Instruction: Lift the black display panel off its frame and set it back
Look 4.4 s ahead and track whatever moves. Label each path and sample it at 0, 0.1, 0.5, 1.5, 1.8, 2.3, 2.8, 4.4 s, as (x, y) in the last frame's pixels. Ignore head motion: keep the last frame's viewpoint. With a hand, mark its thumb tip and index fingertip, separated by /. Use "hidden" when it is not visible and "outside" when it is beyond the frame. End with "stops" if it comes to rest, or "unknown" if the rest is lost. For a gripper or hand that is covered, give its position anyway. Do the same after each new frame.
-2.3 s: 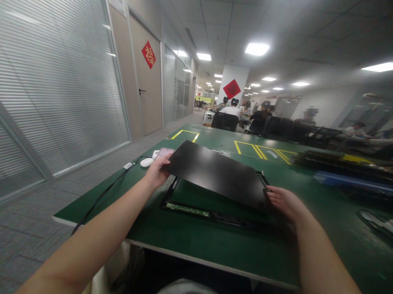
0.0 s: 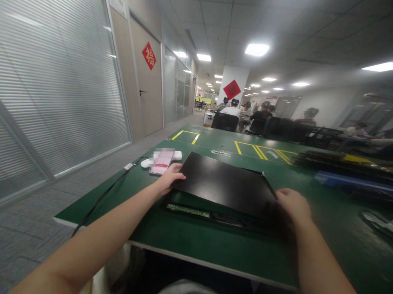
black display panel: (225, 182) (225, 182) (224, 183) (225, 182) (224, 184) (223, 184) (225, 188) (225, 191)
left hand: (186, 178)/(184, 167) (186, 178)/(184, 167) (186, 179)/(184, 167) (186, 176)/(184, 167) (186, 172)/(183, 167) (187, 171)/(183, 166) (186, 180)/(182, 175) (177, 180)/(185, 181)

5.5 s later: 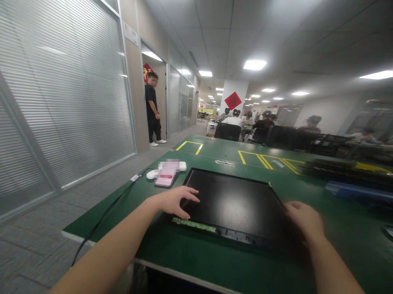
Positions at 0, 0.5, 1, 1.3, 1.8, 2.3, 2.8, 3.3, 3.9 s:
left hand: (188, 220)/(201, 203) (190, 221)/(201, 207) (187, 192)/(191, 183) (184, 191)/(190, 186) (186, 187)/(191, 178) (192, 186)/(187, 176) (192, 189)/(192, 177) stops

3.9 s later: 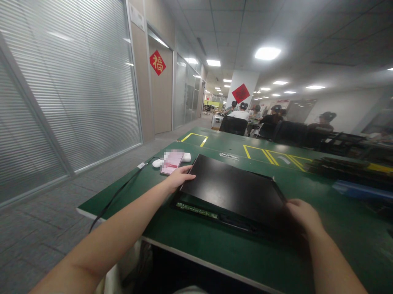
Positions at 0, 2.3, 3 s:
black display panel: (234, 189) hidden (315, 192)
left hand: (197, 178)/(198, 167) (194, 185)/(197, 178) (194, 186)/(197, 182)

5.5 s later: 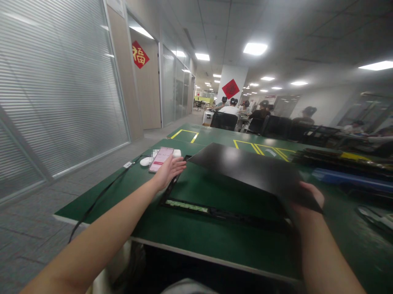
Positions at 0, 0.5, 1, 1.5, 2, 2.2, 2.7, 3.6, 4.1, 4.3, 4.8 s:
black display panel: hidden (240, 173) (222, 172) (220, 174) (219, 174) (218, 176) (219, 176) (220, 178) stops
left hand: (174, 154)/(184, 158) (179, 160)/(187, 158) (175, 161)/(179, 157) (179, 165)/(184, 158) (180, 165)/(184, 159) (180, 166)/(184, 160) (182, 167)/(186, 161) (183, 169)/(187, 163) (184, 171)/(187, 165) (183, 172)/(187, 165) (187, 170)/(188, 166)

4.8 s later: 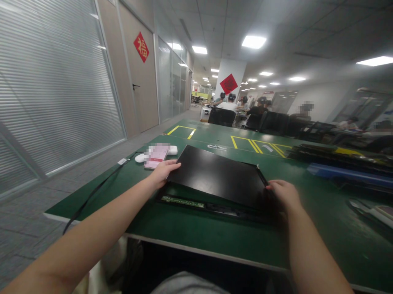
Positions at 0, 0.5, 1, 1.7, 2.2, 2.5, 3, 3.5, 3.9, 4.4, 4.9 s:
black display panel: (218, 175) (218, 174) (218, 175) (218, 175) (218, 179) (219, 181) stops
left hand: (183, 166)/(184, 162) (181, 168)/(184, 158) (181, 167)/(182, 158) (182, 168)/(185, 158) (182, 170)/(183, 166) (176, 169)/(182, 170) (173, 172)/(180, 171) (174, 171)/(180, 170) (183, 189)/(191, 179) (178, 197)/(191, 185) (179, 197)/(191, 190)
right hand: (272, 185)/(269, 184) (271, 187)/(266, 184) (271, 186)/(266, 184) (269, 187)/(266, 184) (269, 187)/(266, 184) (270, 187)/(266, 183) (269, 187)/(267, 184) (269, 187)/(267, 185) (269, 185)/(266, 183) (260, 189)/(253, 185) (260, 188)/(254, 185)

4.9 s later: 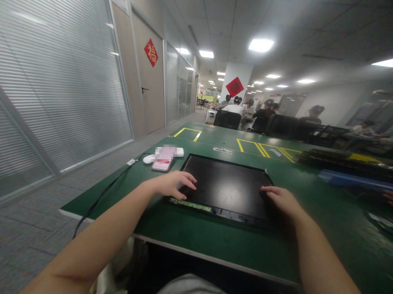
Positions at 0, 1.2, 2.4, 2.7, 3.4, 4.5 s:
black display panel: (227, 185) (227, 185) (227, 184) (228, 181) (228, 182) (230, 177)
left hand: (185, 199)/(197, 192) (179, 176)/(191, 174) (178, 176)/(189, 167) (185, 172)/(189, 161) (190, 174)/(189, 164) (191, 169)/(193, 155)
right hand: (267, 193)/(261, 190) (276, 199)/(271, 194) (275, 199)/(271, 192) (275, 199)/(272, 193) (275, 198)/(272, 193) (277, 191)/(274, 190)

